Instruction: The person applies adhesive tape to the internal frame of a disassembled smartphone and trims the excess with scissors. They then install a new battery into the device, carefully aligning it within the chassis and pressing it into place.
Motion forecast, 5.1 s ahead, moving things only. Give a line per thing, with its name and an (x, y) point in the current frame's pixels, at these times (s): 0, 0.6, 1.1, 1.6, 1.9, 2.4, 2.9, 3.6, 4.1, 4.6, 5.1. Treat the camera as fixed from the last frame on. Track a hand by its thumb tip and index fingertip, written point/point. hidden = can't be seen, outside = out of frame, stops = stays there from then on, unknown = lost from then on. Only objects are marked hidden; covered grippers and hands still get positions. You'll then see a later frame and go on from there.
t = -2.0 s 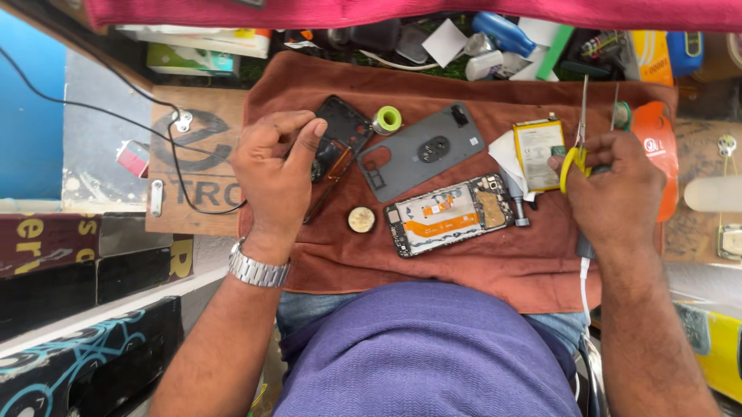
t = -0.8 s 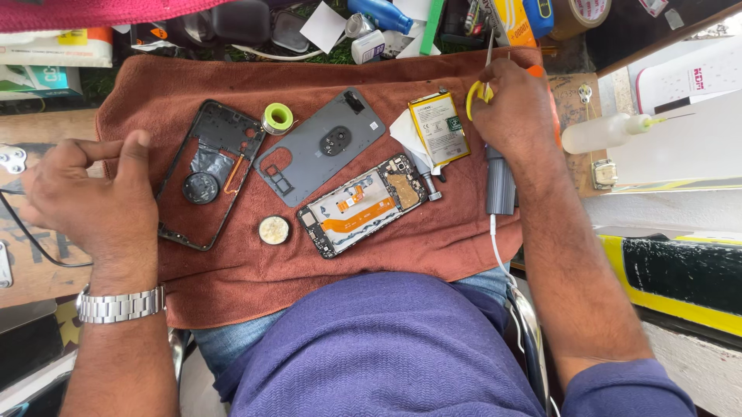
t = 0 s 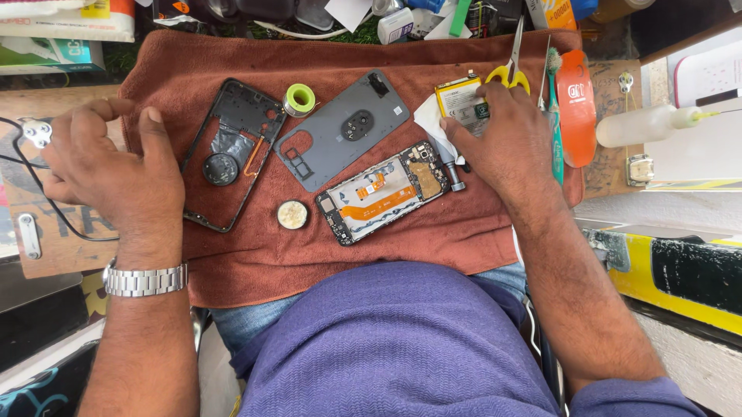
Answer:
opened smartphone with exposed circuit board: (383, 193) (383, 193) (380, 194) (399, 196) (408, 208) (478, 284) (434, 236) (415, 246) (404, 248) stops
yellow-edged phone battery: (464, 108) (472, 107) (486, 128) (475, 127) stops
left hand: (153, 130)/(131, 124) (320, 174)/(304, 156) (381, 234)/(365, 157) (398, 240)/(380, 165) (410, 262)/(398, 179) (412, 369)/(437, 246) (404, 258)/(423, 205) (393, 234)/(408, 222) (380, 230)/(404, 217) (376, 233)/(401, 220) (373, 229)/(401, 215)
right hand: (449, 124)/(485, 92) (455, 117)/(500, 58) (491, 121)/(520, 72) (430, 178)/(428, 156) (437, 189)/(439, 171) (513, 252)/(558, 168) (507, 190)/(493, 145) (465, 245)/(453, 177) (453, 263)/(437, 195) (446, 262)/(431, 196) (445, 260)/(425, 197)

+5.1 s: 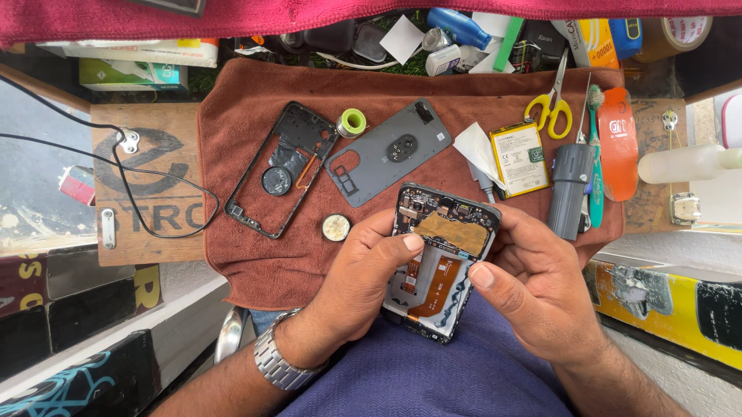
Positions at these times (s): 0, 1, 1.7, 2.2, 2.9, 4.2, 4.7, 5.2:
opened smartphone with exposed circuit board: (436, 262) (390, 206) (383, 213) (385, 217) (384, 217) (411, 210) (411, 213) (406, 215)
yellow-edged phone battery: (519, 160) (519, 160) (493, 148) (493, 151) (493, 146) (495, 138) stops
left hand: (417, 238)/(443, 229) (368, 180)/(382, 179) (356, 181)/(377, 171) (358, 186)/(381, 175) (354, 182)/(376, 172) (396, 205)/(414, 182) (390, 194)/(416, 183) (386, 192)/(410, 183)
right hand: (484, 273)/(468, 213) (483, 150)/(493, 143) (486, 153)/(506, 141) (487, 158)/(507, 139) (489, 151)/(511, 132) (490, 159)/(512, 130) stops

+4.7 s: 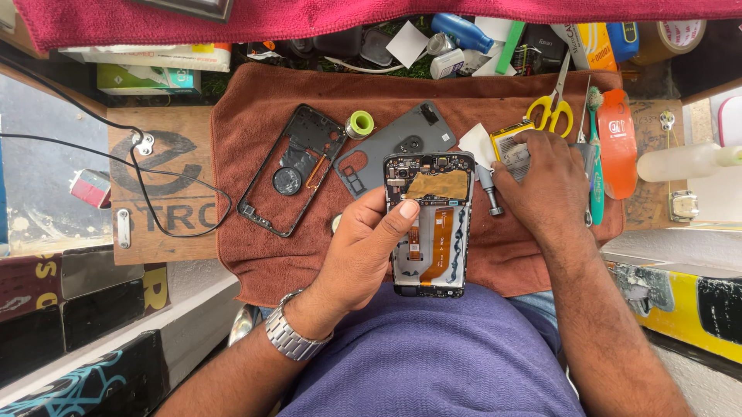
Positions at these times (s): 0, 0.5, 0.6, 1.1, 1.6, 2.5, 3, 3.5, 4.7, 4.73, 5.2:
opened smartphone with exposed circuit board: (429, 225) (423, 226) (419, 228) (420, 217) (424, 220) (405, 206) (415, 195) (409, 207) (422, 227) stops
yellow-edged phone battery: (515, 148) (515, 150) (515, 151) (527, 162) (527, 160) (527, 162) (555, 168) (500, 200) (492, 174) stops
left hand: (409, 206)/(432, 195) (404, 205)/(426, 195) (401, 202)/(423, 193) (403, 199)/(423, 192) (404, 206)/(425, 193) (386, 186)/(406, 174) (414, 209)/(403, 160) (409, 201)/(407, 170) (431, 228)/(428, 194) stops
right hand: (499, 168)/(523, 140) (500, 169)/(524, 141) (499, 169)/(524, 139) (516, 160)/(554, 117) (517, 157)/(551, 115) (526, 153)/(549, 119) (587, 150)/(570, 128) (503, 177)/(501, 172) (440, 204)/(431, 190) stops

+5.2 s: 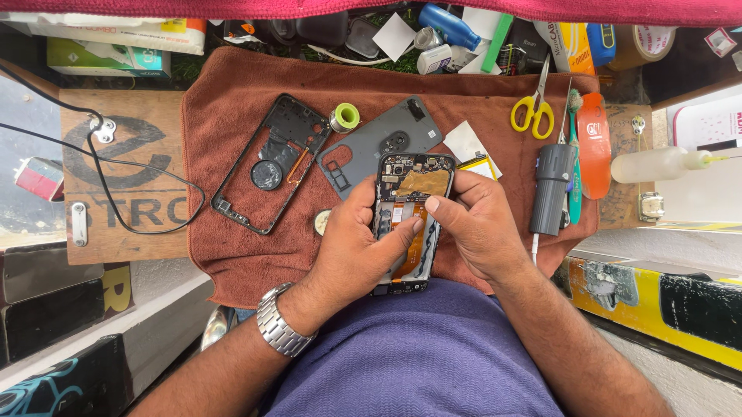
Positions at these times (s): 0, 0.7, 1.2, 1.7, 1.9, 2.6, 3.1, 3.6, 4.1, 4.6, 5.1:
opened smartphone with exposed circuit board: (409, 222) (410, 225) (410, 225) (401, 212) (371, 199) (362, 165) (383, 172) (395, 181) (390, 183) (409, 209) (422, 214)
yellow-edged phone battery: (480, 169) (480, 169) (480, 169) (480, 169) (471, 196) (479, 180) (392, 203) (402, 202) (397, 207) (406, 233) (414, 235)
left hand: (417, 223)/(414, 188) (421, 227)/(414, 191) (420, 227)/(414, 193) (407, 205)/(405, 184) (373, 176)/(375, 164) (330, 182)/(350, 129) (366, 208)/(383, 150) (389, 209)/(391, 157) (386, 195)/(390, 161) (409, 220)/(412, 178) (418, 229)/(418, 188)
right hand: (431, 202)/(417, 185) (427, 204)/(417, 188) (427, 204)/(418, 189) (437, 195)/(427, 177) (471, 176)/(482, 152) (461, 207)/(495, 152) (391, 234)/(406, 183) (395, 232)/(416, 186) (416, 219)/(433, 177) (445, 199)/(430, 179) (448, 204)/(433, 188)

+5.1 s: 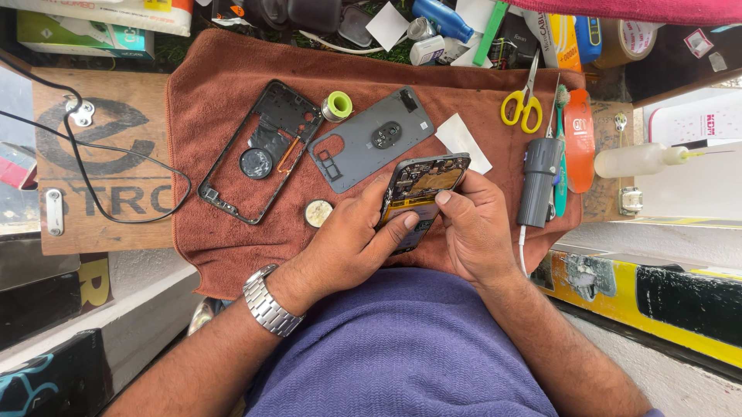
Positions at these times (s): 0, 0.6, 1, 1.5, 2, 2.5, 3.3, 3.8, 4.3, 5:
opened smartphone with exposed circuit board: (417, 204) (420, 203) (419, 205) (420, 206) (419, 209) (400, 204) (412, 198) (413, 195) (404, 197) (388, 187)
yellow-edged phone battery: (409, 225) (412, 224) (411, 224) (412, 225) (411, 229) (395, 226) (405, 209) (407, 206) (399, 217) (390, 206)
left hand: (414, 219)/(415, 178) (415, 215)/(411, 181) (419, 223)/(413, 183) (418, 225)/(414, 181) (417, 222)/(416, 181) (402, 198)/(407, 172) (415, 213)/(404, 182) (412, 211)/(404, 182) (406, 205)/(389, 177) (394, 189)/(381, 171)
right hand: (443, 195)/(428, 178) (446, 196)/(430, 177) (443, 198)/(431, 180) (446, 200)/(431, 181) (442, 203)/(432, 186) (444, 204)/(424, 177) (441, 194)/(440, 194) (435, 194)/(437, 195) (432, 190)/(435, 190) (411, 193)/(416, 197)

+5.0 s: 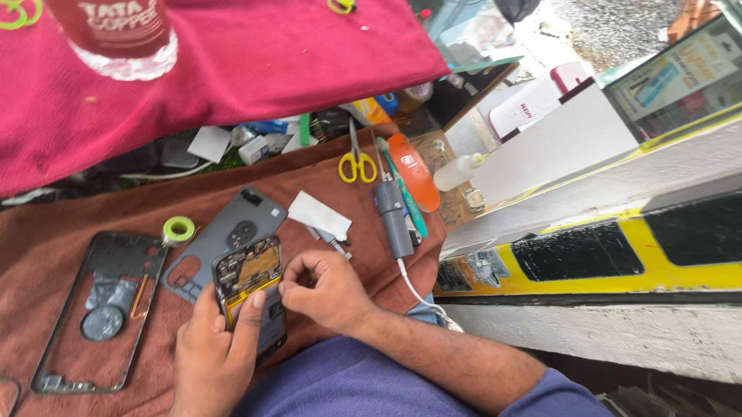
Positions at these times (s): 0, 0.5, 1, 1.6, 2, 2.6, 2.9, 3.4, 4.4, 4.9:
opened smartphone with exposed circuit board: (253, 298) (250, 296) (244, 305) (249, 311) (254, 311) (255, 313) (263, 310) (261, 311) (265, 319) (269, 317)
yellow-edged phone battery: (259, 316) (255, 316) (249, 324) (252, 334) (254, 334) (257, 336) (259, 337) (263, 333) (267, 343) (271, 344)
left hand: (258, 298)/(242, 285) (256, 296)/(238, 282) (248, 302)/(227, 280) (258, 310)/(233, 289) (259, 312)/(224, 279) (253, 314)/(231, 281) (253, 310)/(234, 280) (258, 308)/(240, 279) (254, 301)/(258, 290) (218, 300)/(262, 288)
right hand: (281, 290)/(288, 291) (277, 293)/(284, 291) (286, 296)/(288, 299) (294, 290)/(293, 293) (297, 290)/(294, 294) (296, 289)/(295, 294) (293, 298)/(296, 299) (304, 289)/(305, 290) (295, 280)/(302, 262) (300, 266)/(301, 262)

